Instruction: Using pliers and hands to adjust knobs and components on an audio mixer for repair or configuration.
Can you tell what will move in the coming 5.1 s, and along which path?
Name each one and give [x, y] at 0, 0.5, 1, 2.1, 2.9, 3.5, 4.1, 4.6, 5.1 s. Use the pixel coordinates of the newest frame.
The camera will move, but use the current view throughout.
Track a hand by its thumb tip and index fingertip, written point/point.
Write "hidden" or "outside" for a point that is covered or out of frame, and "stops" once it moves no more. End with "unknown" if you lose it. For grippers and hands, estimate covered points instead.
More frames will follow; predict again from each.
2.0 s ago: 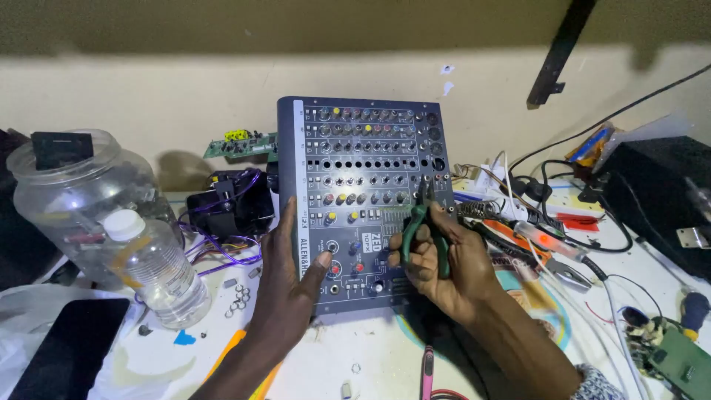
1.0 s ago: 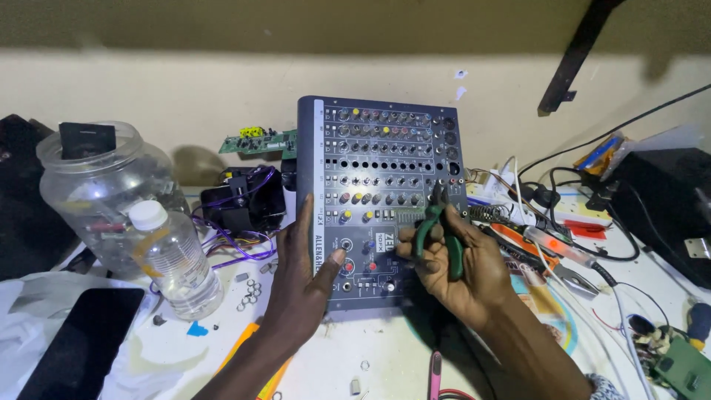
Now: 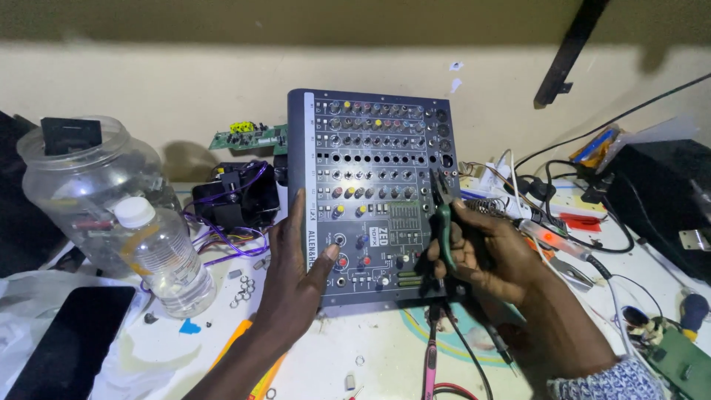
green-handled needle-nose pliers: [447, 218] [382, 339] [390, 331] stops
right hand: [452, 206]/[449, 233] [372, 363]/[420, 367] [436, 204]/[439, 201] [441, 185]/[426, 179] [430, 180]/[439, 164] [434, 178]/[439, 168] [430, 180]/[434, 170] [433, 177]/[436, 172] [482, 206]/[468, 203]

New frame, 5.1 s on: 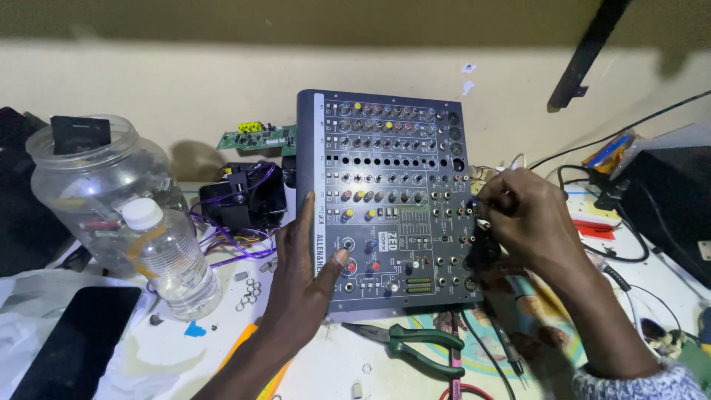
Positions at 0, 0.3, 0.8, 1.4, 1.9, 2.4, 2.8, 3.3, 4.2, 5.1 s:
grey audio mixer: [386, 202] [384, 203] [382, 202] [384, 203] [387, 204] [385, 204] [384, 203] [391, 202] [402, 204] [315, 197]
left hand: [342, 250]/[307, 193] [341, 250]/[307, 194] [341, 251]/[306, 193] [342, 250]/[307, 194] [344, 255]/[310, 195] [340, 253]/[291, 201] [340, 248]/[309, 213] [288, 172]/[261, 133] [325, 221]/[288, 204] [301, 208]/[321, 227]
right hand: [497, 212]/[483, 209] [488, 262]/[474, 239] [487, 261]/[476, 243] [465, 343]/[449, 338] outside [425, 347]/[417, 342] [479, 282]/[474, 271] [461, 294]/[475, 258] [449, 300]/[488, 253] [421, 314]/[442, 367]

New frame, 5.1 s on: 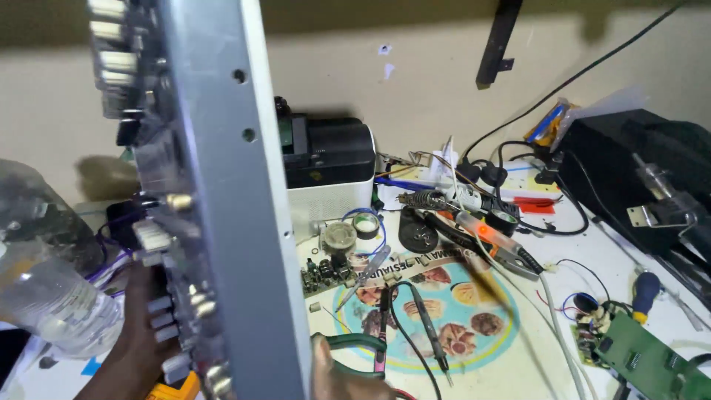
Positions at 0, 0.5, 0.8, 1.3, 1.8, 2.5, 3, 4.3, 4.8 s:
grey audio mixer: [211, 206] [234, 212] [273, 204] [275, 211] stops
small clear-handled screwdriver: [367, 273] [367, 273] hidden hidden hidden [405, 173] [386, 177] [380, 183] [383, 186]
left hand: [201, 219]/[235, 235] [158, 217]/[197, 227] [167, 228]/[196, 264] [168, 228]/[197, 267] [191, 231]/[211, 259] [201, 235]/[212, 248] [201, 235]/[210, 247] [193, 237]/[217, 240] [191, 234]/[217, 237]
right hand: [342, 323]/[365, 379] [344, 325]/[375, 336] [361, 334]/[382, 262] [400, 303]/[388, 277] [432, 286]/[419, 256] [429, 195]/[402, 176] [401, 173]/[386, 177] [402, 190]/[400, 198] [413, 190]/[394, 197]

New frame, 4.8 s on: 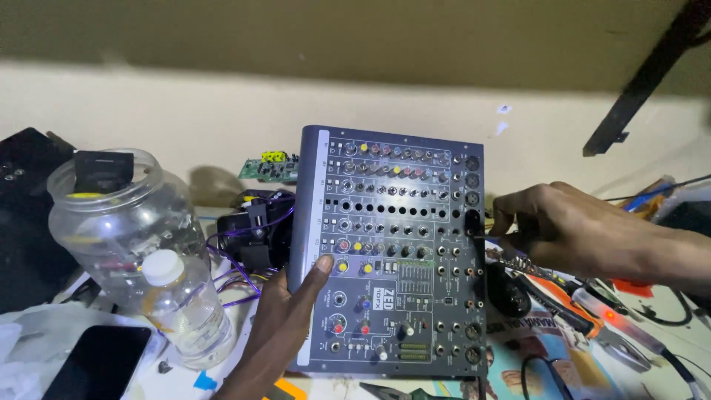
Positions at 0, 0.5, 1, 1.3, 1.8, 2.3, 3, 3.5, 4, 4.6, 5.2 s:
small clear-handled screwdriver: [493, 237] [496, 235] [500, 230] hidden hidden hidden hidden hidden [499, 233] [511, 224] [516, 226]
right hand: [534, 249]/[507, 251] [539, 246]/[518, 246] [512, 236]/[521, 238] [516, 228]/[509, 232] [502, 239]/[521, 231] [531, 246]/[507, 240] [525, 267]/[498, 252] [525, 264]/[502, 241] [528, 267]/[510, 239] [510, 263]/[509, 216] [547, 251]/[523, 223]

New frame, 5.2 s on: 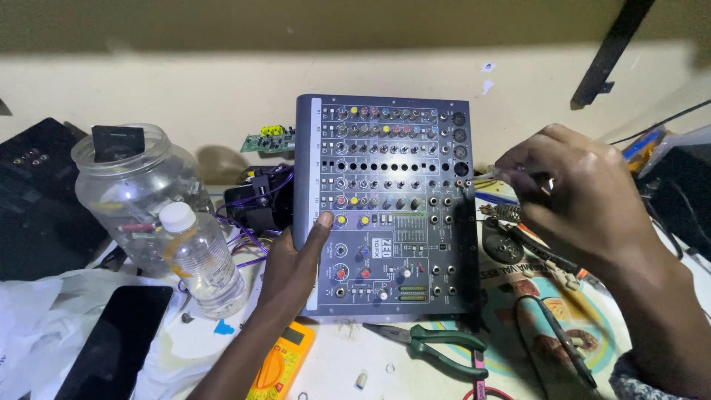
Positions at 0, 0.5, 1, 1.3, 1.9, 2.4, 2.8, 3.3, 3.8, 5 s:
grey audio mixer: [386, 206] [383, 207] [383, 208] [369, 198] [358, 196] [350, 193] [349, 197] [351, 197] [358, 195] [351, 183]
small clear-handled screwdriver: [502, 176] [545, 230] hidden hidden hidden hidden hidden hidden hidden hidden
left hand: [327, 216]/[328, 228] [325, 216]/[328, 227] [318, 213]/[324, 235] [309, 209]/[316, 221] [298, 209]/[308, 213] [295, 208]/[300, 209] [286, 210]/[296, 213] [290, 206]/[301, 238] [310, 218]/[303, 250] [289, 208]/[302, 216]
right hand: [532, 196]/[508, 171] [547, 243]/[557, 250] [521, 286]/[520, 269] [498, 283]/[496, 274] [481, 280]/[460, 256] [489, 278]/[479, 271] [455, 277]/[431, 257] [435, 288]/[420, 278] [448, 299]/[447, 285] [471, 287]/[466, 262]

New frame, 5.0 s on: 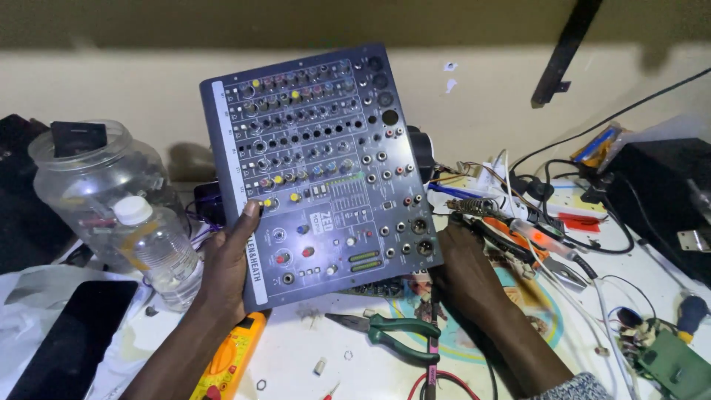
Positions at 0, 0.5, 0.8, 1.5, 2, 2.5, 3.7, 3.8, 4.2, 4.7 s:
grey audio mixer: [322, 178] [343, 199] [343, 201] [354, 202] [359, 202] [360, 204] [361, 196] stops
green-handled needle-nose pliers: [382, 329] [382, 329] [382, 329] [382, 329] [382, 329] [386, 326] [384, 233] [384, 232] [383, 240] [397, 239]
left hand: [261, 202]/[274, 211] [291, 217]/[287, 240] [277, 216]/[284, 232] [282, 212]/[283, 220] [289, 213]/[294, 225] [292, 218]/[287, 216] [302, 212]/[278, 173] [325, 200]/[319, 172] [372, 200]/[391, 177] [374, 200]/[386, 176]
right hand: [439, 275]/[434, 252] [472, 258]/[469, 243] [424, 270]/[421, 249] [415, 310]/[433, 234] [424, 272]/[436, 230] [394, 325]/[427, 321] [390, 217]/[351, 232] [392, 216]/[360, 228] [397, 220]/[356, 233] [405, 227]/[383, 253]

